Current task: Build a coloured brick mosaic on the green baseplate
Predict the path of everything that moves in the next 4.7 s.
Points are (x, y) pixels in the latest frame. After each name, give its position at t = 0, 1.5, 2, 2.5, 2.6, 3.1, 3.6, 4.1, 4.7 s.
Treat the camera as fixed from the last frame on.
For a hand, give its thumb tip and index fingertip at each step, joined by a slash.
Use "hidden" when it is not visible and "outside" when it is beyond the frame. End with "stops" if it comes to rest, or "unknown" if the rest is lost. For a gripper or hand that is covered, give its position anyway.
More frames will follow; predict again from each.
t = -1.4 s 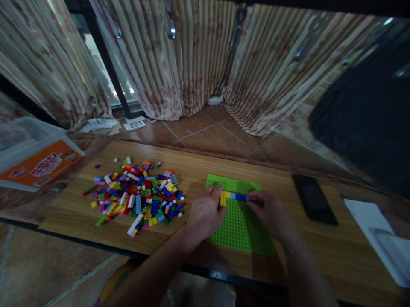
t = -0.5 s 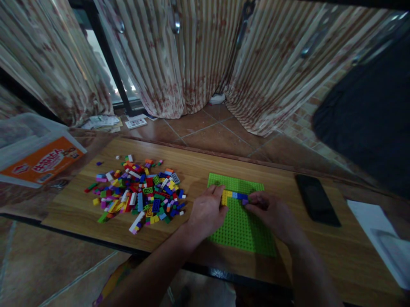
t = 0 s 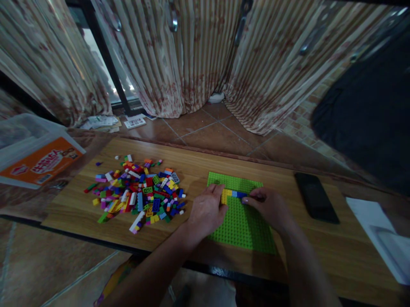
dark green brick: hidden hidden hidden (174, 178) (187, 181) (222, 204) (226, 200) (221, 201) (223, 213)
grey brick: hidden hidden hidden (178, 174) (191, 178) (225, 197) (231, 202) (248, 194) (255, 198)
yellow and pink brick piece: hidden hidden hidden (176, 182) (185, 187) (194, 184) stops
left hand: (223, 206)/(224, 187) (224, 206)/(225, 190) (191, 181)/(188, 167) (181, 179)/(182, 168) (194, 184)/(196, 171) (226, 197)/(227, 200) (235, 204)/(231, 201) (226, 206)/(226, 202) (226, 209)/(225, 208)
right hand: (243, 198)/(249, 199) (241, 199)/(250, 203) (242, 198)/(249, 202) (256, 186)/(255, 193) (259, 185)/(257, 190) (229, 211)/(223, 199) (229, 206)/(224, 202) (248, 199)/(246, 194) (255, 201)/(253, 197)

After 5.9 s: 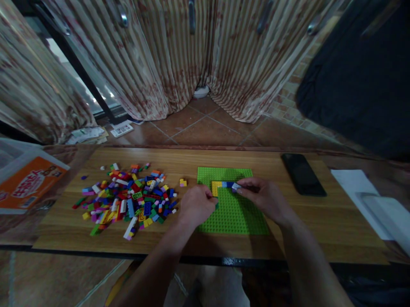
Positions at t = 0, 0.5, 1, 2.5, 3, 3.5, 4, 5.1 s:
dark green brick: (216, 205) (209, 206) (208, 205) (207, 205) (212, 204) stops
grey brick: (236, 186) (236, 189) (226, 220) (226, 222) (225, 221) (228, 206) (222, 208) (219, 205)
left hand: (214, 198)/(212, 201) (216, 199)/(213, 204) (210, 206)/(212, 202) (214, 212)/(213, 202) (217, 197)/(211, 200) (217, 196)/(211, 201) (221, 202)/(211, 200) (218, 196)/(211, 199)
right hand: (236, 190)/(235, 186) (237, 193)/(237, 189) (229, 221)/(229, 220) (225, 214)/(224, 209) (226, 224)/(223, 222) (230, 210)/(227, 209) (225, 210)/(224, 209) (229, 207)/(226, 202)

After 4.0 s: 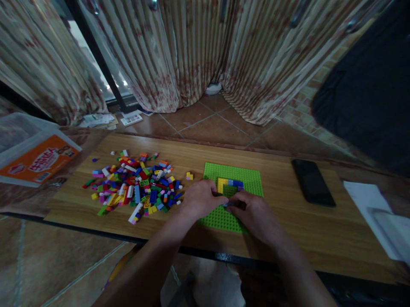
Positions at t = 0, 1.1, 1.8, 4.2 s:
right hand: (229, 208)/(227, 206) (234, 205)/(230, 200) (233, 200)/(234, 206) (214, 168)/(217, 170)

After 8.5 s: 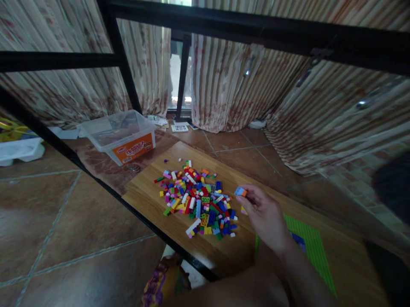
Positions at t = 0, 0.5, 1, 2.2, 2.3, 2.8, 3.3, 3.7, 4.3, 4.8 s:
green baseplate: (295, 254) (295, 254) (295, 254) (295, 254) (295, 254) (295, 254) (295, 254) (295, 254) (292, 248) (286, 246)
orange brick: (244, 193) (302, 245) (305, 249) (317, 264) (312, 264) (306, 263) (305, 263) (303, 262) (298, 259) (292, 258)
light blue brick: (239, 192) (293, 244) hidden (283, 233) (283, 234) (277, 231) (275, 237) (276, 238) (273, 235) (270, 235)
right hand: (240, 197)/(239, 190) (291, 247)/(295, 233) (295, 250)/(291, 246) (315, 268)/(305, 260) (312, 269)/(300, 260) (305, 268)/(296, 255) (304, 265)/(295, 261) (301, 263)/(293, 261) (295, 260)/(286, 256) (301, 261)/(294, 255)

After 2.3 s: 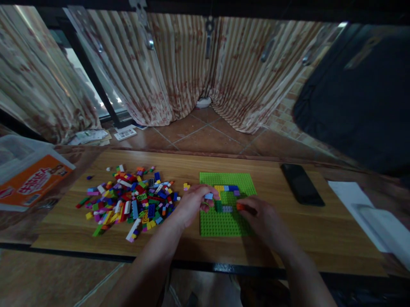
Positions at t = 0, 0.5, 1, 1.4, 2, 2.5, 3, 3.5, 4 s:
orange brick: (240, 206) (237, 207) (235, 208) (235, 208) (232, 207) (227, 209) stops
light blue brick: (209, 196) (208, 195) (212, 200) (213, 200) (212, 199) (209, 201) (213, 202) (217, 204) (222, 205)
left hand: (213, 191)/(217, 196) (223, 196)/(220, 202) (224, 202)/(225, 206) (224, 202)/(227, 206) (220, 202)/(221, 205) (219, 203)/(218, 204) (224, 212)/(223, 213) (223, 212)/(223, 215) (226, 210)/(226, 206)
right hand: (242, 210)/(234, 208) (238, 212)/(231, 205) (237, 210)/(231, 210) (236, 209)/(231, 211) (231, 210)/(225, 210) (234, 208)/(230, 206) (230, 209)/(227, 208) (230, 209)/(226, 209) (235, 203)/(233, 204)

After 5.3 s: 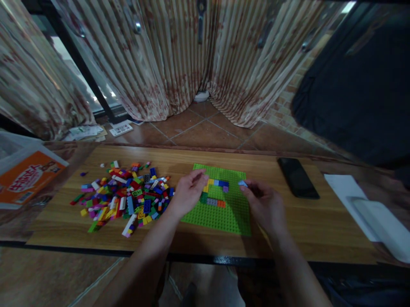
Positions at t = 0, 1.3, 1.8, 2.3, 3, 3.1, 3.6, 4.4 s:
light blue brick: (242, 183) (241, 187) (236, 198) (232, 203) (233, 204) (233, 204) (233, 204) hidden
left hand: (208, 176)/(209, 172) (208, 205)/(208, 181) (200, 203)/(208, 185) (200, 202)/(208, 185) (200, 201)/(209, 185) (200, 201)/(209, 185) (200, 201)/(209, 184) (217, 201)/(218, 187)
right hand: (241, 187)/(241, 184) (238, 190)/(238, 187) (235, 201)/(233, 199) (233, 205)/(229, 204) (234, 208)/(230, 202) (234, 209)/(230, 202) (234, 207)/(230, 204) (223, 206)/(221, 204)

